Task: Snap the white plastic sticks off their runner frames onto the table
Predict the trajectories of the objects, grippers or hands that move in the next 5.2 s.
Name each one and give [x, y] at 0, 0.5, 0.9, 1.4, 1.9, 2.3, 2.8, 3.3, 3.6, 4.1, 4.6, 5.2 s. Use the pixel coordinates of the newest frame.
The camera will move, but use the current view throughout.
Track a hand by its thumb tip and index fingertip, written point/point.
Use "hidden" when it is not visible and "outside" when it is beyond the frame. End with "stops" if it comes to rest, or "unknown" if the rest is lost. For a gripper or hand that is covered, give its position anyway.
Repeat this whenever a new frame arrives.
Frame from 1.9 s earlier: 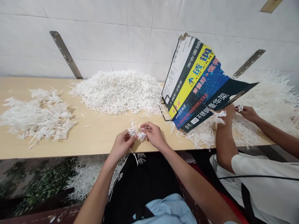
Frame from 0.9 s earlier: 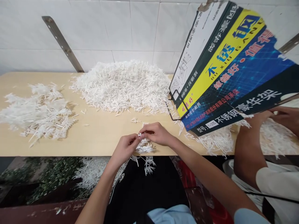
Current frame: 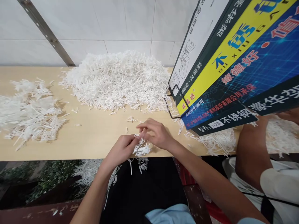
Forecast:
left hand: [141, 137]/[133, 147] [140, 141]/[130, 151] [141, 140]/[134, 151] [139, 138]/[133, 148] [140, 136]/[133, 147] [141, 138]/[132, 149] [137, 133]/[137, 135] [138, 134]/[137, 141] [138, 135]/[135, 143] [137, 134]/[135, 141] [137, 135]/[134, 143] [138, 135]/[133, 144]
right hand: [139, 132]/[136, 128] [146, 119]/[145, 121] [139, 131]/[141, 135] [136, 135]/[137, 136] [141, 125]/[137, 120] [150, 116]/[149, 124] [143, 125]/[140, 122] [146, 120]/[145, 118] [143, 127]/[144, 131] [140, 132]/[141, 136] [138, 132]/[137, 129] [146, 121]/[142, 116]

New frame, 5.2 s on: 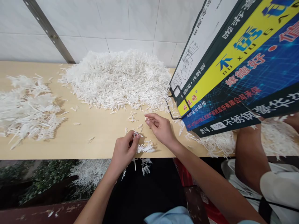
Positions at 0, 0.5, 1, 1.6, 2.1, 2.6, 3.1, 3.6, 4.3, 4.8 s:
white plastic runner frame with sticks: [144, 147] [130, 159] [124, 157] [124, 133] [128, 132] [134, 131] [134, 131] [133, 132] [127, 135] [131, 132]
left hand: [139, 135]/[134, 144] [136, 147]/[129, 156] [131, 141]/[127, 148] [122, 124]/[122, 128] [134, 129]/[131, 132] [137, 130]/[134, 137] [135, 131]/[133, 140] [133, 131]/[132, 132] [121, 125]/[129, 128] [136, 131]/[134, 132]
right hand: [147, 121]/[143, 116] [143, 132]/[138, 131] [129, 110]/[124, 109] [122, 132]/[123, 127] [136, 115]/[134, 113] [135, 122]/[136, 127] [145, 111]/[143, 109] [152, 107]/[150, 109] [130, 134]/[129, 125] [136, 123]/[133, 126]

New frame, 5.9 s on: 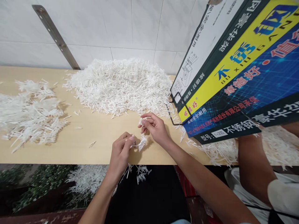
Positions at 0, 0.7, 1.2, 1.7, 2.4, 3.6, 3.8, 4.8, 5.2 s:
white plastic runner frame with sticks: [140, 144] [142, 146] [142, 153] [141, 158] [141, 153] [139, 157] [135, 162] [140, 142] [139, 146]
left hand: [133, 135]/[132, 149] [138, 135]/[139, 135] [140, 136]/[139, 142] [139, 137]/[137, 143] [140, 136]/[140, 140] [140, 137]/[141, 142] [138, 140]/[136, 147] [138, 134]/[137, 132] [134, 134]/[136, 136]
right hand: [142, 120]/[141, 118] [136, 132]/[136, 128] [137, 131]/[138, 127] [148, 116]/[151, 116] [138, 128]/[140, 134] [138, 131]/[141, 136] [146, 121]/[146, 126] [138, 131]/[136, 126] [135, 136]/[134, 135]

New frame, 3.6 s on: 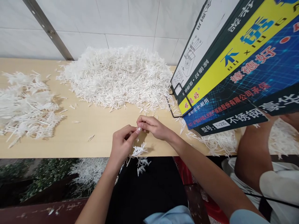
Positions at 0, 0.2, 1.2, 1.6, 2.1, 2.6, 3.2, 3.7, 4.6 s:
white plastic runner frame with sticks: [138, 150] [135, 154] [140, 135] [139, 139] [142, 140] [140, 146] [140, 138] [141, 133] [145, 139]
left hand: [139, 130]/[140, 135] [137, 133]/[135, 140] [137, 127]/[136, 125] [133, 127]/[135, 129] [139, 129]/[138, 132] [137, 132]/[132, 142] [135, 127]/[139, 131] [142, 137]/[142, 138] [142, 139]/[145, 141]
right hand: [137, 124]/[140, 129] [145, 114]/[145, 119] [137, 124]/[135, 119] [134, 129]/[133, 128] [140, 126]/[138, 128] [138, 125]/[139, 128] [148, 108]/[150, 107] [59, 196]/[62, 193] [144, 136]/[141, 131]

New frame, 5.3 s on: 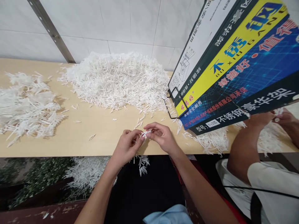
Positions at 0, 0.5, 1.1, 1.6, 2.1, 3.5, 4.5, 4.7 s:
white plastic runner frame with sticks: [144, 137] [144, 138] [140, 137] [142, 138] [138, 133] [147, 138] [131, 140] [127, 139]
left hand: [145, 137]/[145, 138] [145, 137]/[141, 147] [141, 134]/[138, 143] [144, 135]/[141, 142] [142, 133]/[141, 136] [145, 138]/[139, 146] [133, 128]/[135, 128] [130, 126]/[134, 127]
right hand: [145, 134]/[144, 128] [147, 132]/[149, 129] [154, 123]/[155, 118] [141, 135]/[142, 136] [148, 126]/[146, 116] [152, 127]/[153, 132] [161, 119]/[161, 122] [136, 160]/[132, 161]

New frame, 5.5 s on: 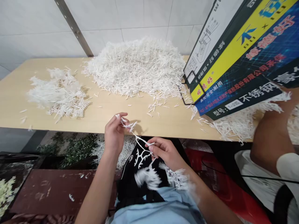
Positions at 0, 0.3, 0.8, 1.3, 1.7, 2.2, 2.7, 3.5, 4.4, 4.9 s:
white plastic runner frame with sticks: [147, 156] [157, 155] [163, 156] [154, 152] [149, 142] [152, 142] [143, 151] [127, 128] [133, 126] [133, 129]
left hand: [121, 116]/[125, 115] [146, 150]/[144, 137] [155, 163]/[158, 161] [148, 154]/[147, 144] [148, 149]/[145, 131] [165, 174]/[164, 160] [129, 144]/[132, 156] [133, 124]/[141, 124] [139, 122]/[142, 128] [139, 122]/[141, 128]
right hand: [147, 147]/[146, 147] [162, 135]/[160, 135] [204, 140]/[198, 141] [225, 162]/[241, 156] [154, 136]/[153, 137] [164, 131]/[164, 132] [168, 161]/[169, 164] [158, 122]/[155, 125] [149, 104]/[147, 102] [159, 97]/[157, 102]

